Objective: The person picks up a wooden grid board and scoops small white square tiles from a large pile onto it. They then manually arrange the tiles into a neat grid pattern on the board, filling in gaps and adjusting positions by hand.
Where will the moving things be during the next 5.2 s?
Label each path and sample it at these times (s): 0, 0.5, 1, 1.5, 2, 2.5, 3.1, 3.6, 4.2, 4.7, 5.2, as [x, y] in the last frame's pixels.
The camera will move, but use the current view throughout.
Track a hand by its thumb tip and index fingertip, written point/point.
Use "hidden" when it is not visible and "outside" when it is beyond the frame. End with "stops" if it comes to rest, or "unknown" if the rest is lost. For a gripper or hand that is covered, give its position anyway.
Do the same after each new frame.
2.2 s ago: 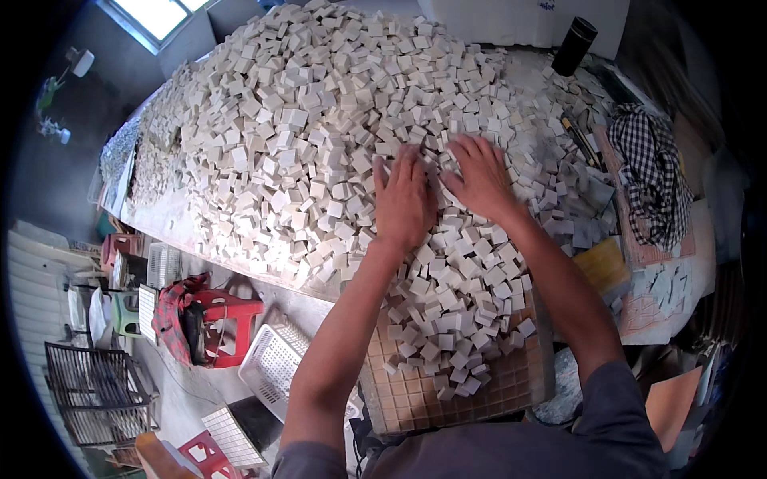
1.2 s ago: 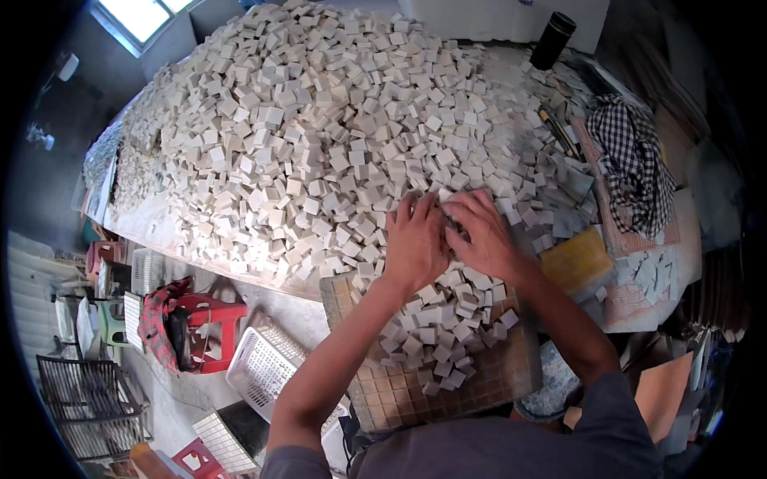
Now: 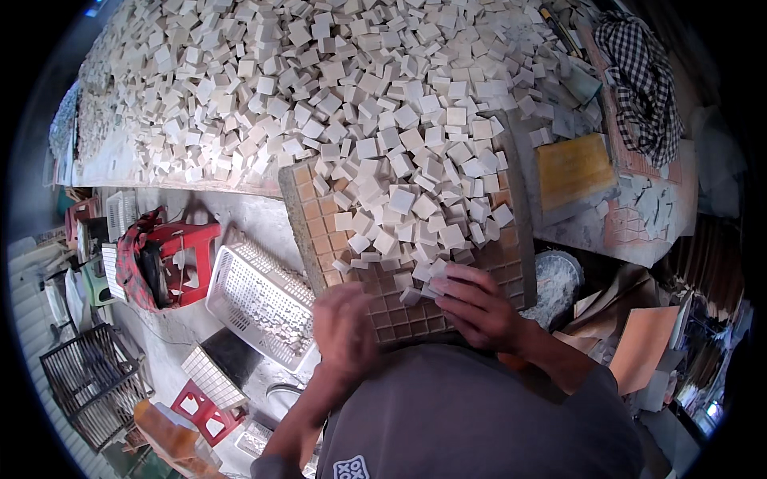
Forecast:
wooden grid board: [407, 234] [408, 232] [407, 236] [407, 237] [406, 236] [409, 237] [404, 248] [397, 250] [417, 236] [426, 262] [443, 173]
bunch of small white square tiles: [416, 210] [414, 205] [409, 202] [413, 199] [413, 199] [413, 199] [413, 199] [413, 199] [413, 199] [420, 210] [452, 117]
left hand: [367, 314]/[365, 296] [315, 306]/[333, 304] [320, 301]/[336, 299] [325, 297]/[341, 302] [325, 297]/[339, 304] [324, 299]/[339, 304] [329, 299]/[341, 305] [329, 299]/[344, 303] [313, 296]/[333, 292] [297, 317]/[319, 332] [271, 237]/[299, 239]
right hand: [451, 312]/[440, 300] [540, 274]/[540, 263] [470, 198]/[462, 183] [474, 195]/[473, 194] [467, 191]/[464, 198] [478, 179]/[478, 179] [491, 175]/[490, 164] [454, 243]/[447, 225] [532, 250]/[521, 261] [548, 268]/[536, 287] [581, 230]/[572, 251]

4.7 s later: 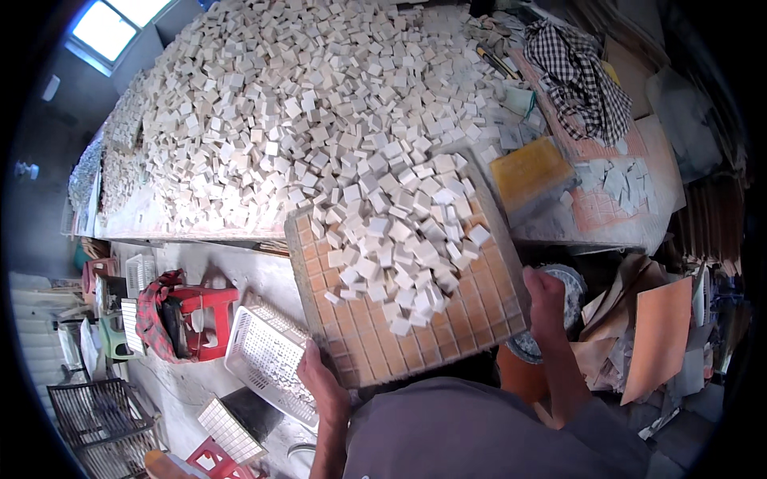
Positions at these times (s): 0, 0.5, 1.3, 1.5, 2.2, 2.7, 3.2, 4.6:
wooden grid board: [405, 266] [406, 192] [402, 96] [397, 95] [416, 64] [441, 56] [462, 50] [441, 67]
bunch of small white square tiles: [401, 234] [413, 153] [410, 81] [410, 79] [427, 51] [452, 47] [464, 43] [439, 64]
left hand: [305, 337]/[325, 350] [281, 260]/[304, 263] [290, 136]/[307, 142] [290, 130]/[309, 130] [304, 112]/[321, 109] [322, 88]/[338, 91] [341, 85]/[361, 90] [305, 84]/[328, 91]
right hand: [528, 266]/[523, 288] [547, 220]/[546, 244] [524, 125]/[518, 127] [522, 106]/[514, 108] [545, 70]/[535, 71] [561, 63]/[553, 68] [588, 66]/[577, 68] [555, 104]/[546, 103]

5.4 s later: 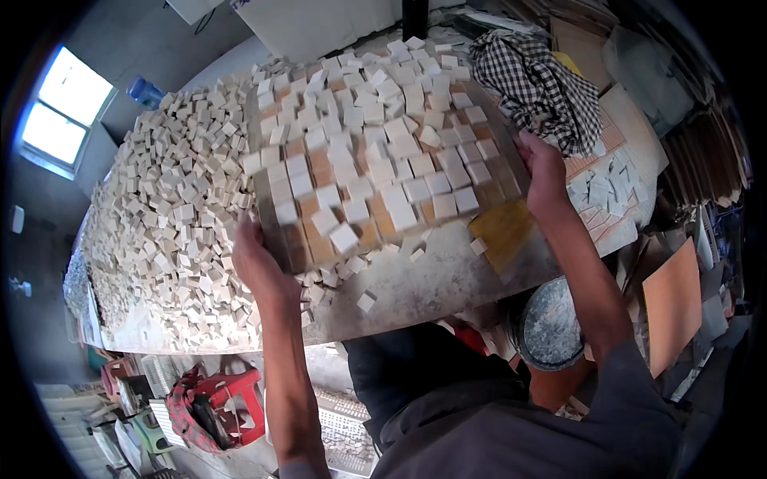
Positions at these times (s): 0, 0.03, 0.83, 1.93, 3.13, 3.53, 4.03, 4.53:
wooden grid board: [379, 153] [383, 159] [383, 166] [388, 187] [440, 387] [440, 373] [429, 366] [418, 331]
bunch of small white square tiles: [379, 140] [381, 145] [379, 153] [385, 176] [441, 386] [441, 371] [431, 363] [418, 332]
left hand: [243, 220]/[270, 216] [244, 224]/[271, 220] [258, 245]/[279, 248] [262, 260]/[287, 250] [356, 449]/[372, 438] [361, 430]/[374, 433] [360, 433]/[369, 436] [361, 399]/[370, 397]
right hand: [521, 134]/[506, 137] [523, 138]/[508, 141] [520, 143]/[507, 147] [534, 141]/[518, 146] [561, 363]/[555, 368] [552, 356]/[548, 366] [538, 349]/[535, 354] [526, 283]/[520, 281]

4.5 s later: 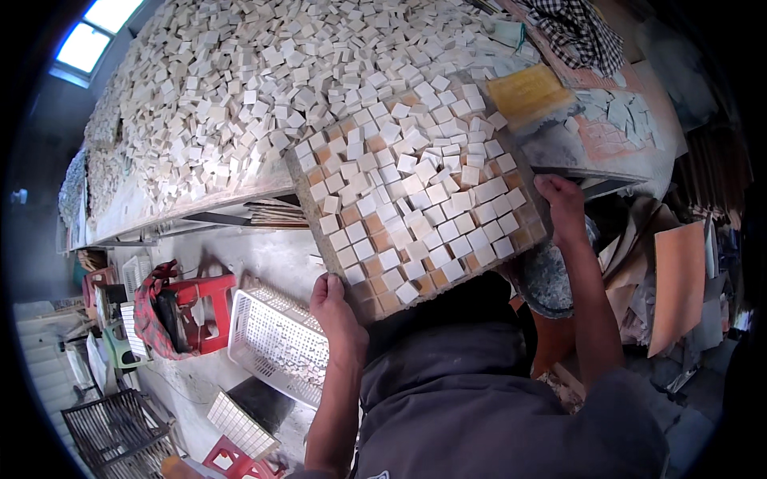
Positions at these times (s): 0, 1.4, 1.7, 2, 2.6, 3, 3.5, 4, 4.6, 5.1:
wooden grid board: [413, 195] [410, 177] [413, 178] [412, 179] [416, 184] stops
small white square tile: hidden [500, 227] [500, 227] [500, 227] [503, 232] [504, 240] [503, 245] [505, 244] [506, 227] [507, 225]
left hand: [332, 274]/[343, 274] [336, 262]/[346, 259] [332, 267]/[342, 262] [347, 276]/[339, 270] [453, 267]/[449, 247] [452, 267]/[450, 250] [452, 269]/[448, 252] stops
right hand: [537, 178]/[531, 179] [528, 162]/[522, 165] [531, 168]/[529, 173] [537, 218]/[538, 202] [508, 243]/[509, 226] [514, 250]/[514, 243] [512, 258]/[507, 244] [511, 257]/[511, 247] [523, 239]/[513, 231] [497, 258]/[492, 248]

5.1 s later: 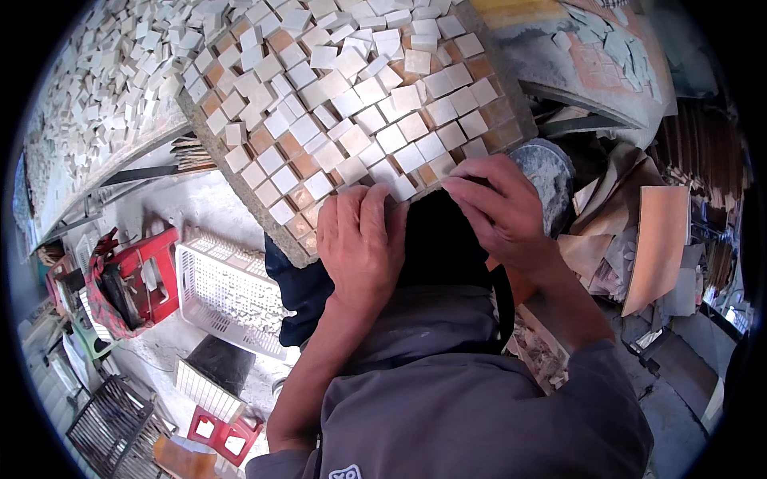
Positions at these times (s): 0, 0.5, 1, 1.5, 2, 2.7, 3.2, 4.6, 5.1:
small white square tile: [430, 146] [430, 146] [430, 146] [430, 146] [421, 151] [408, 158] [409, 163] [426, 172] [426, 174]
left hand: [396, 206]/[385, 185] [387, 195]/[386, 181] [378, 191]/[380, 182] [393, 209]/[396, 190] [403, 201]/[397, 192] [383, 190]/[375, 170] [381, 190]/[377, 166] [374, 191]/[375, 167] [373, 190]/[375, 166]
right hand: [460, 192]/[453, 180] [443, 191]/[435, 177] [421, 189]/[419, 177] [427, 181]/[417, 173] [425, 186]/[417, 179] [431, 165]/[422, 146] [429, 171]/[428, 158] [447, 190]/[435, 179] [445, 191]/[436, 179]

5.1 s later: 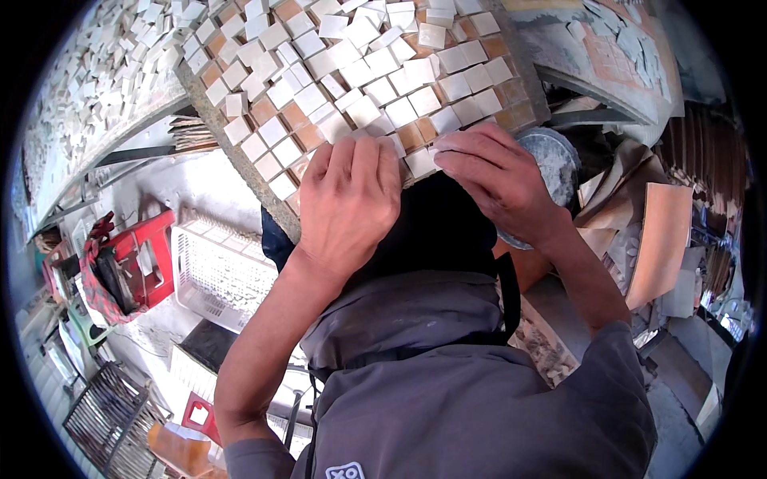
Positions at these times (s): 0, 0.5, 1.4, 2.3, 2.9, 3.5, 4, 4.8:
small white square tile: [435, 152] [434, 152] [435, 155] [437, 152] [435, 157] [490, 120] [505, 118] [490, 129]
left hand: [379, 168]/[382, 142] [375, 165]/[382, 143] [383, 180]/[384, 157] [397, 190]/[386, 167] [425, 177]/[419, 147] [421, 179]/[417, 149] [447, 161]/[444, 151] [461, 153]/[452, 149]
right hand: [455, 171]/[446, 157] [452, 170]/[446, 157] [451, 169]/[446, 156] [456, 167]/[445, 151] [456, 168]/[444, 148] [501, 139]/[498, 116] [516, 138]/[516, 114] [501, 146]/[501, 123]

